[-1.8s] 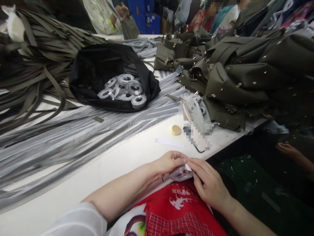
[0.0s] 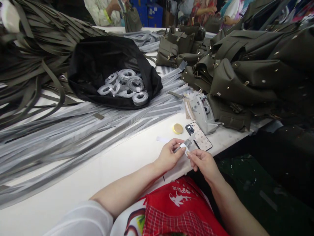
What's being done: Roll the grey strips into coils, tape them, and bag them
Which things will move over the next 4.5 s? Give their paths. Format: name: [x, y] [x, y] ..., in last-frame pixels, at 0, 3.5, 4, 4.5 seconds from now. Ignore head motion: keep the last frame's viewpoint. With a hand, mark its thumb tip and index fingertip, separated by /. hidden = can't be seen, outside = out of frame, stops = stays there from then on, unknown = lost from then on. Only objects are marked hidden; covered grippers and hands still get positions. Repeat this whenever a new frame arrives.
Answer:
grey strip in clear sleeve: hidden [242, 169] [207, 171] [196, 159]
left hand: [188, 148]/[185, 145] [175, 97]/[180, 99] [202, 153]/[208, 162] [185, 142]/[189, 147]

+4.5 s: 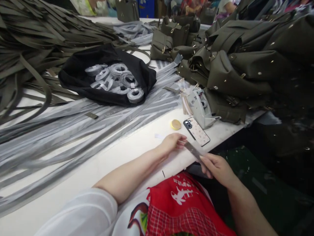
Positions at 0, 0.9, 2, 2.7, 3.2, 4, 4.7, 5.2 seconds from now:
grey strip in clear sleeve: [196, 154] [194, 172] [217, 158] [207, 144] [239, 151] [229, 149] [208, 143] [204, 140]
left hand: [184, 138]/[189, 142] [196, 178]/[187, 182] [201, 152]/[204, 150] [205, 128]/[213, 146] [217, 151]/[206, 154] [215, 143]/[207, 136] [206, 119]/[205, 142] [206, 121]/[202, 123]
right hand: [201, 157]/[202, 169] [193, 170]/[195, 176] [233, 174]/[222, 187] [201, 154]/[195, 152] [260, 160]/[252, 168] [255, 178]/[243, 185] [217, 156]/[206, 156] [213, 180]/[199, 178]

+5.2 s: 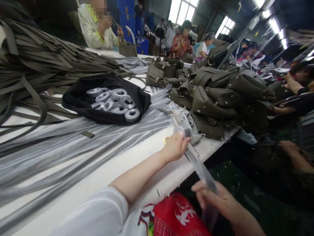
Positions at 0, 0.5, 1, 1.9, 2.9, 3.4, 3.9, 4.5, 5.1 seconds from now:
grey strip in clear sleeve: [192, 154] [208, 173] [204, 160] [202, 164] [202, 185] [194, 194] [172, 196] [170, 192] [161, 167]
white paper band: [161, 154] [161, 154] [161, 154] [161, 154] [161, 154] [161, 154] [161, 154] [162, 151] [172, 158]
left hand: [192, 138]/[190, 140] [204, 154]/[205, 175] [208, 165]/[203, 163] [206, 161]/[208, 164] [212, 181]/[214, 177] [199, 176]/[199, 182] [174, 181]/[175, 188] [169, 178]/[173, 179] [161, 154]/[162, 157]
right hand: [202, 190]/[192, 190] [222, 184]/[216, 184] [212, 189]/[203, 196] [209, 171]/[195, 177] [204, 185]/[202, 182] [195, 191]/[192, 189] [172, 165]/[170, 165] [169, 159]/[169, 156] [181, 162]/[181, 163]

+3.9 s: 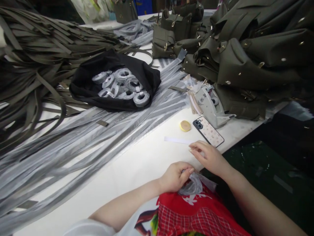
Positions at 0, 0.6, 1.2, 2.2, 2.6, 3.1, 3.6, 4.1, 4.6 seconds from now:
grey strip in clear sleeve: [191, 184] [188, 181] [177, 155] [192, 176] [193, 181] [201, 193] [207, 194] [208, 193] [210, 196]
white paper band: [177, 140] [179, 137] [190, 147] [194, 169] [198, 171] [206, 170] [210, 173] [208, 172] [211, 176]
left hand: [193, 170]/[194, 176] [187, 168]/[192, 167] [176, 141]/[178, 143] [197, 160]/[198, 162] [201, 166]/[199, 172] [213, 182]/[203, 188] [214, 181]/[209, 188] [213, 180]/[208, 178] [216, 187]/[210, 173]
right hand: [190, 154]/[188, 153] [186, 144]/[185, 141] [202, 153]/[201, 152] [197, 172]/[199, 173] [206, 174]/[206, 177] [208, 163]/[204, 174] [207, 168]/[209, 173] [215, 175]/[206, 174] [212, 181]/[212, 181]

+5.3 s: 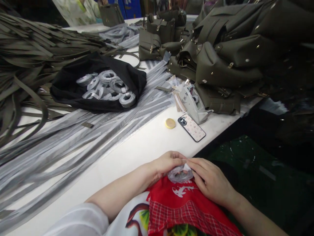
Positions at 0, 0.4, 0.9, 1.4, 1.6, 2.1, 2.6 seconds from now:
grey strip in clear sleeve: [180, 174] [189, 167] [188, 160] [186, 171] [185, 173] [181, 172] [172, 153]
white paper band: [187, 167] [189, 167] [187, 161] [188, 171] [186, 174] [183, 172] [174, 152]
left hand: [189, 165]/[188, 164] [192, 169]/[190, 162] [191, 161]/[189, 156] [190, 171]/[190, 165] [188, 174]/[190, 168] [184, 172]/[187, 166] [176, 152]/[176, 147]
right hand: [195, 174]/[185, 166] [212, 109]/[209, 110] [212, 115]/[212, 119] [192, 127]/[193, 123] [182, 125]/[184, 118] [181, 124]/[184, 116] [194, 121]/[194, 120]

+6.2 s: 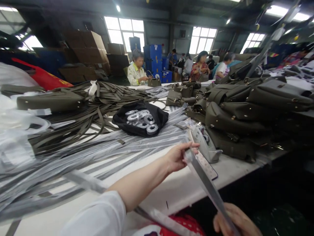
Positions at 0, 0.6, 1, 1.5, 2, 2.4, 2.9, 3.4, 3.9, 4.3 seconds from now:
grey strip in clear sleeve: [209, 187] [207, 197] [195, 190] [207, 192] [226, 188] [208, 184] [224, 182] [210, 170] [219, 175] [210, 171]
left hand: [192, 142]/[197, 146] [214, 196]/[214, 212] [188, 164]/[191, 173] [198, 185]/[199, 199] [203, 180]/[202, 182] [208, 168]/[207, 189] [206, 175]/[199, 177] [203, 153]/[208, 172] [205, 164]/[197, 162] [207, 154]/[207, 180]
right hand: [224, 207]/[219, 225] [207, 188]/[199, 182] [200, 196]/[203, 210] [208, 200]/[203, 193] [232, 193]/[225, 207] [204, 193]/[199, 180] [238, 194]/[234, 201] [213, 183]/[211, 174] [246, 205]/[236, 212] [219, 186]/[215, 172]

